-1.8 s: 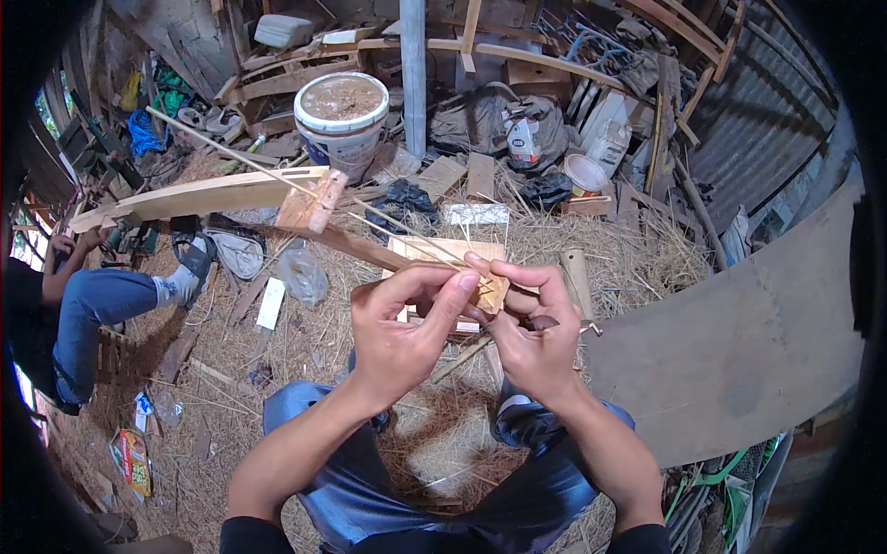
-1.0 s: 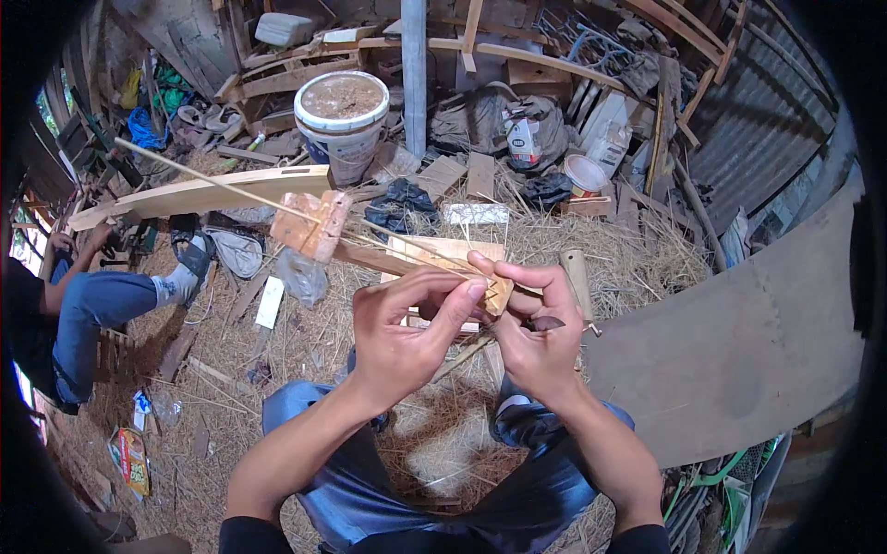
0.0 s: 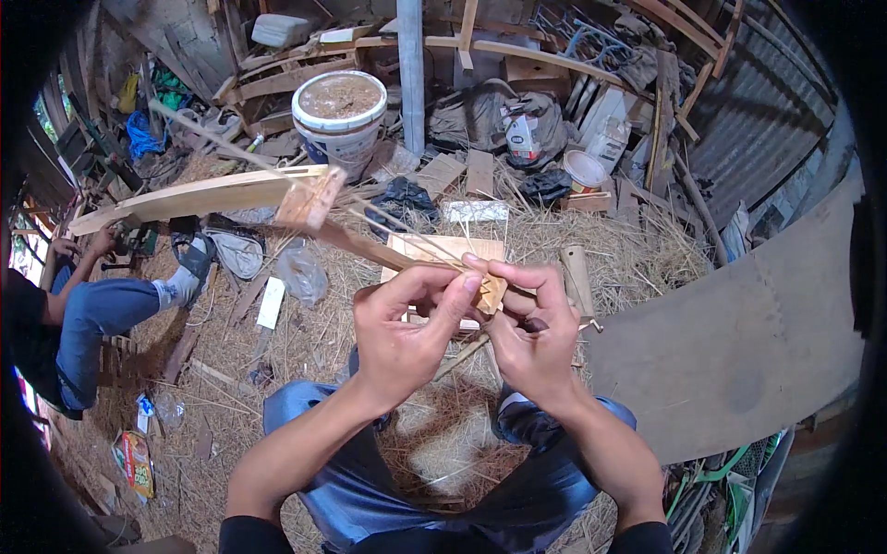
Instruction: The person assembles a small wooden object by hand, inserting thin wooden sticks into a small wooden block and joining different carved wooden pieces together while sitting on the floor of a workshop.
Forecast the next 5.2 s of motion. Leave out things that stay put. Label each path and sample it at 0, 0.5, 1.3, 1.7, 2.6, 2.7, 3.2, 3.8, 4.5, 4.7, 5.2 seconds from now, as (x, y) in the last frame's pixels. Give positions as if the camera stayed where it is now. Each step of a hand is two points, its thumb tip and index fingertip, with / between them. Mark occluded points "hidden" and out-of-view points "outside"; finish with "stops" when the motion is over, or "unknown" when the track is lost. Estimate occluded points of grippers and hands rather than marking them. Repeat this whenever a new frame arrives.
carved wooden model with thin sticks: (388, 251) (387, 236) (386, 253) (389, 254) (391, 254) (392, 256) (445, 267) (493, 342) (434, 316) (435, 319) (442, 322)
small carving knife: (534, 325) (524, 326) (537, 335) (540, 334) (526, 337) (527, 338) (544, 254) (551, 263) (527, 269) (521, 271) (498, 277)
left hand: (469, 284)/(467, 278) (465, 273)/(465, 275) (469, 293)/(465, 281) (475, 295)/(468, 282) (472, 294)/(472, 285) (471, 296)/(470, 284) (470, 278)/(470, 253) (449, 261)/(458, 268) (452, 260)/(461, 255) (450, 257)/(460, 250) (460, 275)/(465, 258)
right hand: (487, 303)/(496, 270) (482, 308)/(494, 265) (483, 305)/(504, 265) (484, 306)/(506, 266) (495, 302)/(503, 263) (493, 305)/(503, 267) (493, 257)/(503, 228) (507, 259)/(495, 256) (543, 232)/(518, 243) (549, 243)/(525, 246) (509, 287)/(504, 250)

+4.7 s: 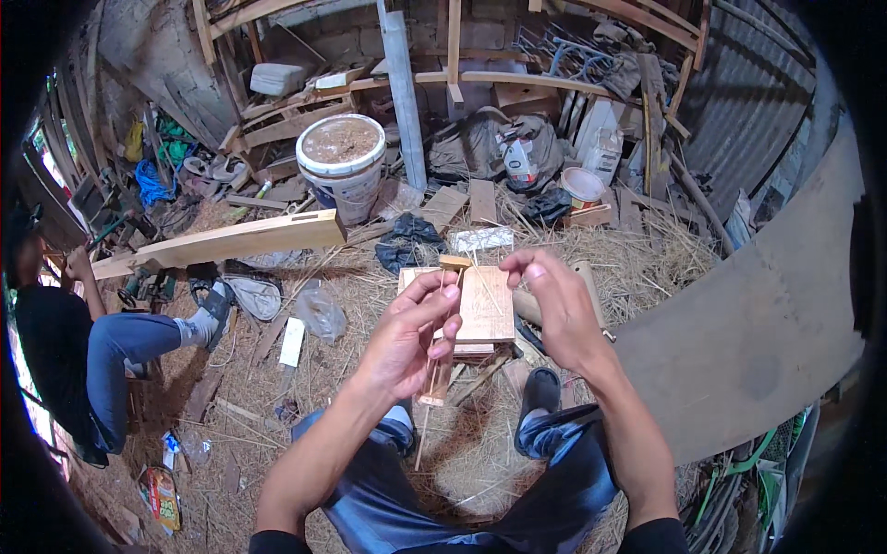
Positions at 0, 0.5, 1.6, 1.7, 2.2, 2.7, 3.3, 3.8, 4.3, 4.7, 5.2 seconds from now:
carved wooden model with thin sticks: (442, 343) (447, 345) (453, 340) (453, 341) (454, 333) (460, 343) (459, 339) (456, 332) (457, 338) (458, 343) (457, 354)
small carving knife: (516, 293) (493, 301) (486, 309) (483, 307) (480, 300) (494, 304) (489, 310) (511, 279) (496, 307) (492, 318) (494, 327)
left hand: (451, 287)/(460, 281) (459, 302)/(464, 287) (466, 313)/(463, 287) (465, 313)/(459, 284) (468, 310)/(458, 282) (471, 316)/(467, 290) (472, 317)/(455, 280) (479, 321)/(461, 291) (474, 316)/(453, 285) (473, 321)/(455, 290) (476, 327)/(461, 295)
right hand: (536, 266)/(518, 270) (504, 309)/(495, 277) (501, 316)/(489, 284) (499, 315)/(488, 283) (499, 309)/(490, 274) (515, 311)/(511, 284) (505, 318)/(498, 291) (519, 291)/(513, 265) (513, 317)/(506, 286) (509, 325)/(504, 303) (510, 336)/(505, 309)

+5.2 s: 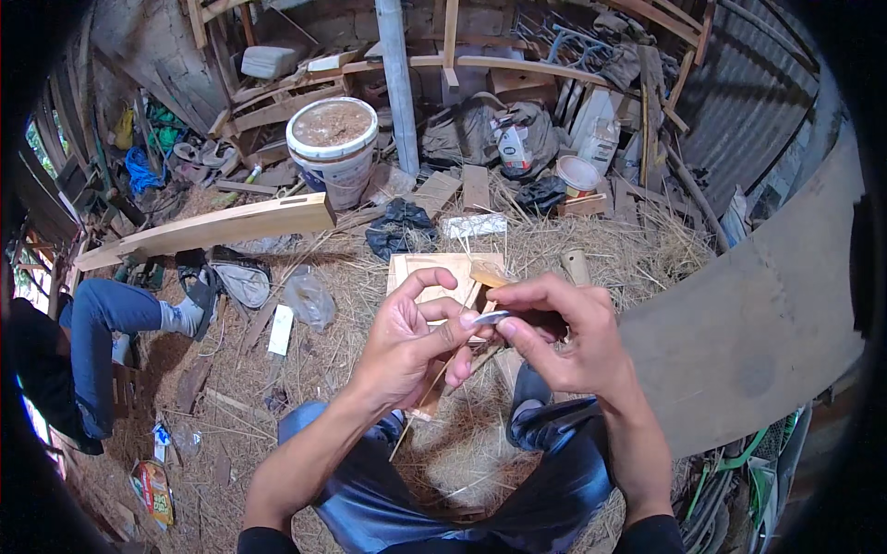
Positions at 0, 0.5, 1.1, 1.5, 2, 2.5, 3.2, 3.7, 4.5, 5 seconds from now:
carved wooden model with thin sticks: (452, 346) (458, 352) (442, 346) (440, 353) (486, 352) (454, 259) (408, 248) (394, 257) (388, 261) (388, 263)
small carving knife: (492, 319) (491, 311) (550, 252) (516, 294) (513, 291) (518, 347) (527, 301) (524, 323) stops
left hand: (473, 317)/(456, 283) (471, 315)/(463, 285) (461, 298)/(458, 269) (455, 285)/(451, 277) (450, 276)/(456, 271) (464, 302)/(455, 256) (433, 282)/(420, 287) (456, 288)/(457, 275) (458, 297)/(457, 282) (458, 295)/(456, 283)
right hand: (508, 328)/(504, 299) (504, 321)/(504, 299) (541, 265)/(535, 237) (481, 289)/(482, 265) (474, 287)/(476, 272) (504, 255)/(507, 260) (477, 289)/(489, 252) (485, 305)/(493, 266) (484, 310)/(492, 270) (482, 313)/(491, 270)

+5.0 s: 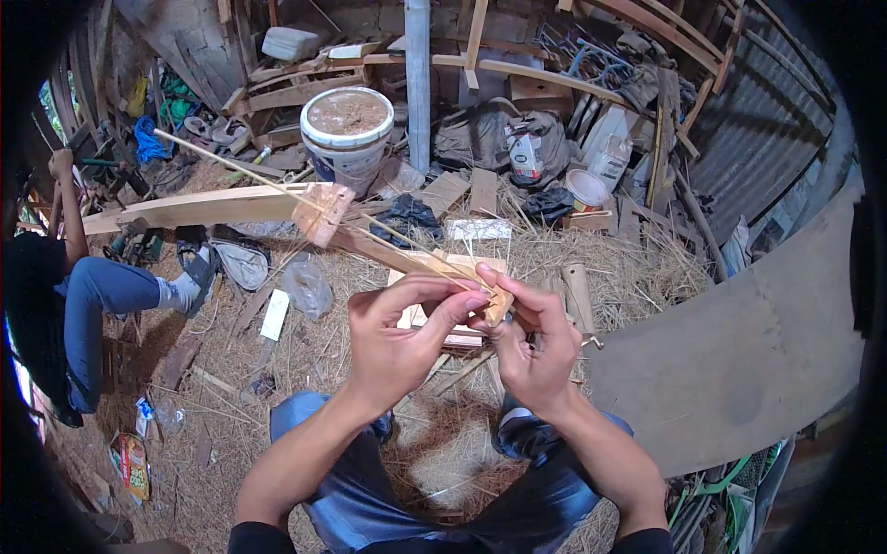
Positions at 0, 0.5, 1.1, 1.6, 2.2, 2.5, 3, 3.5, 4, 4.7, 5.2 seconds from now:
carved wooden model with thin sticks: (402, 259) (401, 263) (402, 263) (404, 258) (458, 281) (460, 284) (456, 281) (462, 227) (455, 231) (429, 243) (423, 251)
small carving knife: (532, 338) (531, 338) (529, 339) (520, 348) (498, 337) (499, 339) (494, 337) (495, 329) (500, 319) (504, 308) (552, 320)
left hand: (470, 298)/(469, 285) (470, 300)/(471, 288) (471, 303)/(473, 291) (472, 297)/(470, 288) (444, 265)/(461, 273) (448, 268)/(463, 278) (441, 267)/(459, 275) (449, 272)/(457, 279) (425, 238)/(426, 229) (404, 196)/(403, 166) (360, 198)/(358, 168)
right hand: (489, 317)/(504, 276) (488, 319)/(504, 275) (487, 317)/(504, 273) (481, 315)/(504, 272) (454, 309)/(485, 272) (453, 309)/(485, 274) (454, 309)/(480, 274) (464, 312)/(470, 288) (472, 323)/(460, 304) (472, 309)/(465, 293) (500, 307)/(513, 275)

